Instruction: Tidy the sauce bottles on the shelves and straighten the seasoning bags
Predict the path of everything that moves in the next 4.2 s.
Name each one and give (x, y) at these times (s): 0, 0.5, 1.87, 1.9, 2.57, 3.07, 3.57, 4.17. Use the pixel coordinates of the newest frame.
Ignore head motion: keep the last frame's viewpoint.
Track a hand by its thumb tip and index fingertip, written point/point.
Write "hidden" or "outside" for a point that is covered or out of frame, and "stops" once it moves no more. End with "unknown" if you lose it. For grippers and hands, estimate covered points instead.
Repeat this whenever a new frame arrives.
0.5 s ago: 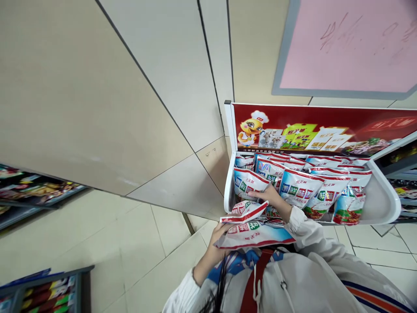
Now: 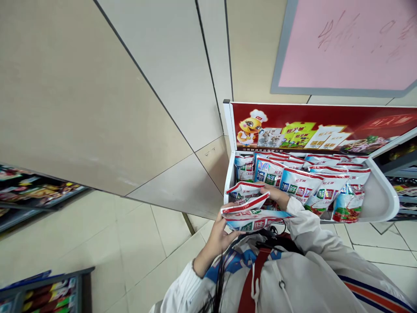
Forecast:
white, red and blue seasoning bag: (253, 222) (249, 210) (250, 221) (250, 220) (255, 226) (253, 227) (255, 229) (250, 225)
white, red and blue seasoning bag: (245, 205) (248, 192) (246, 202) (246, 202) (244, 209) (243, 212) (243, 212) (240, 209)
white, red and blue seasoning bag: hidden hidden (252, 178) (252, 179) (255, 173) (244, 179) (260, 189) (269, 187)
left hand: (244, 229)/(241, 213) (241, 223)/(237, 211) (239, 227)/(237, 212) (239, 227)/(237, 212) (237, 228)/(239, 216) (234, 227)/(238, 218) (232, 227)/(237, 217) (233, 223)/(237, 214)

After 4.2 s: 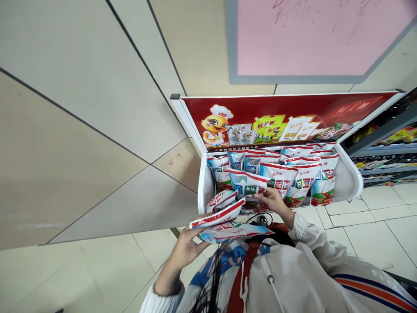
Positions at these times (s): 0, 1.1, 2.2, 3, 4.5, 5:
white, red and blue seasoning bag: (233, 231) (230, 228) (169, 220) hidden (273, 195) (269, 193)
white, red and blue seasoning bag: (220, 216) (219, 210) (225, 195) (230, 180) stops
white, red and blue seasoning bag: (222, 201) (222, 201) (220, 178) (224, 168) stops
white, red and blue seasoning bag: (278, 180) (278, 180) (278, 180) (283, 189) (274, 170) (273, 170)
left hand: (214, 234)/(217, 223) (214, 234)/(213, 223) (194, 231)/(187, 216) unknown
right hand: (255, 196)/(252, 192) (256, 176)/(260, 165) (230, 182)/(232, 175) (279, 179)/(278, 184) (278, 168)/(274, 172) (307, 173)/(303, 168)

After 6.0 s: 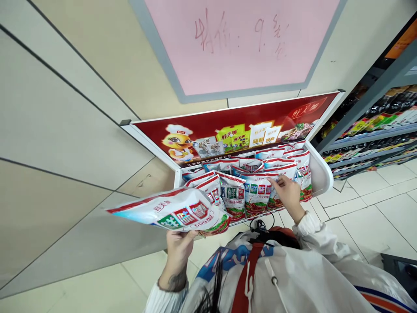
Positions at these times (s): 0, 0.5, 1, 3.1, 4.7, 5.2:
white, red and blue seasoning bag: (177, 212) (172, 223) (161, 226) hidden (161, 200) (160, 223)
left hand: (198, 229)/(192, 219) (193, 237)/(188, 226) (189, 237)/(183, 224) unknown
right hand: (271, 178)/(276, 183) (255, 178)/(246, 171) (260, 178)/(247, 180) (287, 196)/(296, 185) (281, 162)/(275, 157) (281, 165)/(269, 172)

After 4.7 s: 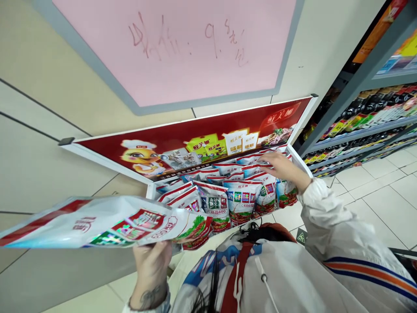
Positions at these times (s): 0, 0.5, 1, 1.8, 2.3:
white, red and blue seasoning bag: (121, 224) (117, 252) (141, 266) (145, 212) (144, 210)
white, red and blue seasoning bag: (285, 189) (285, 189) (285, 189) (286, 182) (286, 176)
left hand: (168, 234)/(154, 220) (173, 246)/(161, 236) (193, 251)/(181, 247) (192, 220)/(181, 215) (188, 217)/(177, 208)
right hand: (262, 168)/(256, 163) (263, 170)/(252, 177) (260, 169)/(250, 174) (282, 166)/(277, 162) (289, 192)/(295, 180)

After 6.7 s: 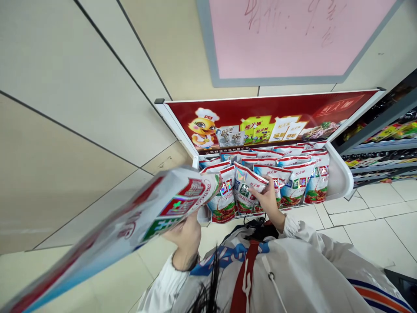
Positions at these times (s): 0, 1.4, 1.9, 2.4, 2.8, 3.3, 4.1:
white, red and blue seasoning bag: (153, 213) (242, 182) (253, 182) (255, 181) (252, 172) (252, 172) hidden
white, red and blue seasoning bag: (248, 189) (248, 203) (250, 202) (249, 199) (248, 196) stops
white, red and blue seasoning bag: (274, 180) (274, 180) (274, 180) (274, 180) (274, 180) (274, 180) (281, 192)
left hand: (201, 199)/(185, 197) (246, 196)/(241, 186) (251, 186)/(250, 170) (250, 191)/(251, 185) (237, 174)/(235, 173) (245, 180)/(245, 179) (261, 168)/(264, 165)
right hand: (252, 185)/(255, 183) (259, 195)/(258, 196) (255, 207)/(262, 200) (255, 201)/(266, 204) (257, 186)/(264, 194) (275, 169)/(275, 162) (280, 184)/(276, 179)

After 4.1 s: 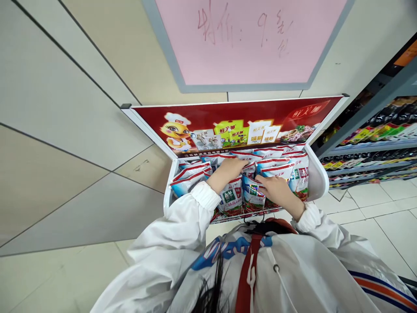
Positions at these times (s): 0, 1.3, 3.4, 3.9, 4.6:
left hand: (241, 170)/(246, 168) (250, 171)/(248, 176) (226, 159)/(233, 156) (228, 161)/(230, 162) (224, 183)/(221, 179)
right hand: (260, 186)/(257, 181) (257, 200)/(261, 200) (249, 182)/(244, 166) (255, 172)/(250, 164) (234, 168)/(237, 165)

